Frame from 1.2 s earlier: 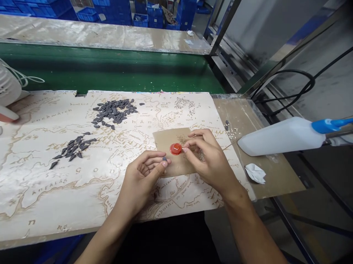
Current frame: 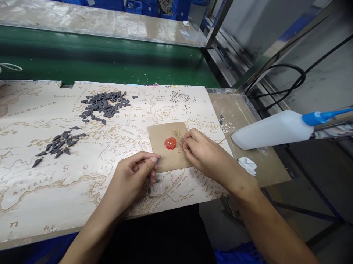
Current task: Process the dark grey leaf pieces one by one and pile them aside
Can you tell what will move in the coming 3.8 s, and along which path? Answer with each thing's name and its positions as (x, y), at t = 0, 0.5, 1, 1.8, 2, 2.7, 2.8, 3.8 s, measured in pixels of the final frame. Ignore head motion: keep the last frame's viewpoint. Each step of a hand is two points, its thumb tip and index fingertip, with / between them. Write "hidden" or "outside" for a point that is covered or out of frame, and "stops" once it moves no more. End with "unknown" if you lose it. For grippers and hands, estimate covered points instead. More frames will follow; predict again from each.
dark grey leaf piece: (158, 159) (159, 160) (175, 162) (176, 166) (176, 168) (179, 171) (179, 171) (180, 168)
tiny metal pin: hidden hidden (194, 156) (181, 167) (180, 169) (181, 171) (181, 171) (181, 167)
left hand: (161, 156)/(160, 161) (163, 158)/(163, 160) (178, 160)/(176, 163) (178, 164)/(178, 165) (179, 165)/(178, 167) (183, 168)/(181, 169) stops
right hand: (187, 147)/(186, 154) (191, 152)/(189, 156) (194, 154)/(191, 157) (180, 168)/(183, 169) (179, 169)/(182, 170) (182, 172)/(182, 174) (183, 171)/(182, 174) (182, 167)/(182, 169)

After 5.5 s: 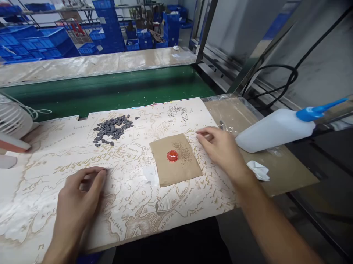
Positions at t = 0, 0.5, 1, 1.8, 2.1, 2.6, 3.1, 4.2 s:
tiny metal pin: hidden hidden hidden hidden (174, 171) (174, 176) (173, 154) (177, 175)
left hand: (106, 171)/(104, 170) (100, 155)/(100, 154) (112, 147)/(116, 148) (173, 166)/(175, 167) (174, 168)/(177, 174) (175, 173)/(178, 180) (169, 175)/(170, 174) (175, 175)/(175, 174)
right hand: (197, 134)/(194, 134) (186, 122)/(184, 125) (168, 132)/(175, 134) (167, 164)/(172, 170) (172, 174)/(173, 167) (173, 175)/(174, 176) (176, 152)/(176, 157) (176, 173)/(176, 176)

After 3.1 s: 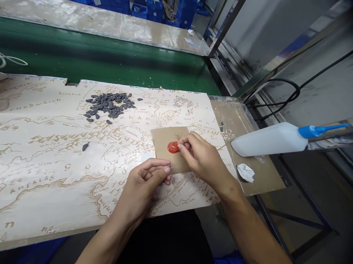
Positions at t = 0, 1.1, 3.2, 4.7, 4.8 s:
dark grey leaf piece: (169, 166) (178, 168) hidden (94, 150) (94, 150)
tiny metal pin: (177, 145) (182, 167) hidden hidden hidden
left hand: (173, 166)/(171, 165) (180, 166)/(179, 166) (93, 143)/(94, 141) (144, 129)/(144, 126) (152, 128)/(152, 123)
right hand: (181, 144)/(179, 149) (182, 165)/(180, 168) (179, 114)/(176, 116) (175, 111)/(174, 114) (170, 110)/(170, 116)

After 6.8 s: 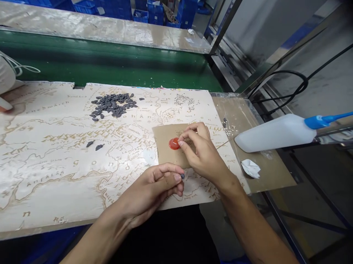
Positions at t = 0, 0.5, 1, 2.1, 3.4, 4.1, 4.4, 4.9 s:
dark grey leaf piece: (183, 176) (178, 169) (179, 159) (179, 164) (174, 165) (142, 156) (106, 148) (94, 149)
tiny metal pin: (178, 142) (185, 143) (188, 155) (181, 163) (175, 164) hidden hidden hidden
left hand: (187, 174)/(185, 175) (183, 165)/(180, 165) (182, 158)/(180, 158) (184, 163)/(180, 162) (176, 164)/(175, 165) (141, 157)/(140, 158) (103, 150)/(106, 149) (103, 138)/(103, 133)
right hand: (182, 140)/(179, 144) (188, 141)/(185, 143) (188, 152)/(187, 156) (178, 162)/(180, 163) (173, 166)/(177, 164) (189, 145)/(189, 141) (202, 110)/(197, 109) (191, 112)/(188, 113)

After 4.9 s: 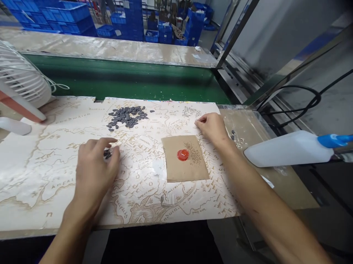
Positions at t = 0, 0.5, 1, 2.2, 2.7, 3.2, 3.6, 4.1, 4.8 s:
dark grey leaf piece: hidden hidden hidden (187, 188) (189, 195) (179, 179) (182, 184) (182, 182) (188, 179)
tiny metal pin: hidden hidden hidden (186, 183) (189, 190) (189, 156) (186, 155) (193, 162) (191, 179)
left hand: (117, 147)/(118, 142) (131, 124)/(129, 119) (132, 125)/(133, 126) (193, 185)/(188, 189) (195, 195)/(189, 197) (186, 180)/(182, 175) (187, 183)/(184, 184) (189, 182)/(182, 181) (191, 180)/(186, 177)
right hand: (198, 123)/(195, 125) (201, 127)/(197, 128) (196, 125)/(195, 125) (183, 192)/(187, 182) (187, 193)/(189, 193) (190, 157)/(191, 158) (186, 155)/(186, 157) (195, 160)/(195, 163) (189, 183)/(192, 178)

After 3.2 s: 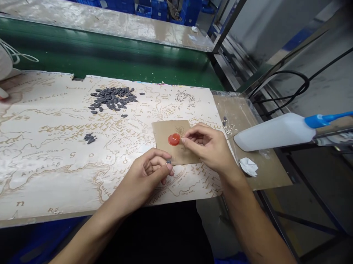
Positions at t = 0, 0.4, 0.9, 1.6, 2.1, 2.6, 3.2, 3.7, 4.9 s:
dark grey leaf piece: (169, 161) (171, 166) (171, 163) (177, 160) (174, 162) (168, 161) (127, 144) hidden (93, 139)
dark grey leaf piece: (124, 116) (124, 116) (124, 116) (124, 116) (124, 116) (124, 116) (124, 116) (124, 116) (147, 126)
tiny metal pin: (180, 139) (177, 139) (185, 146) (181, 160) (176, 163) (171, 161) hidden hidden hidden
left hand: (176, 162)/(172, 159) (177, 165)/(174, 166) (179, 163)/(172, 164) (181, 161)/(176, 160) (181, 163)/(174, 162) (177, 164)/(170, 160) (123, 146)/(123, 145) (99, 135)/(98, 135) (146, 127)/(148, 129)
right hand: (182, 140)/(183, 141) (177, 139)/(177, 141) (187, 145)/(186, 147) (178, 163)/(182, 160) (175, 166)/(178, 161) (171, 162)/(172, 161) (185, 125)/(183, 124) (195, 105)/(190, 104) (190, 107)/(187, 108)

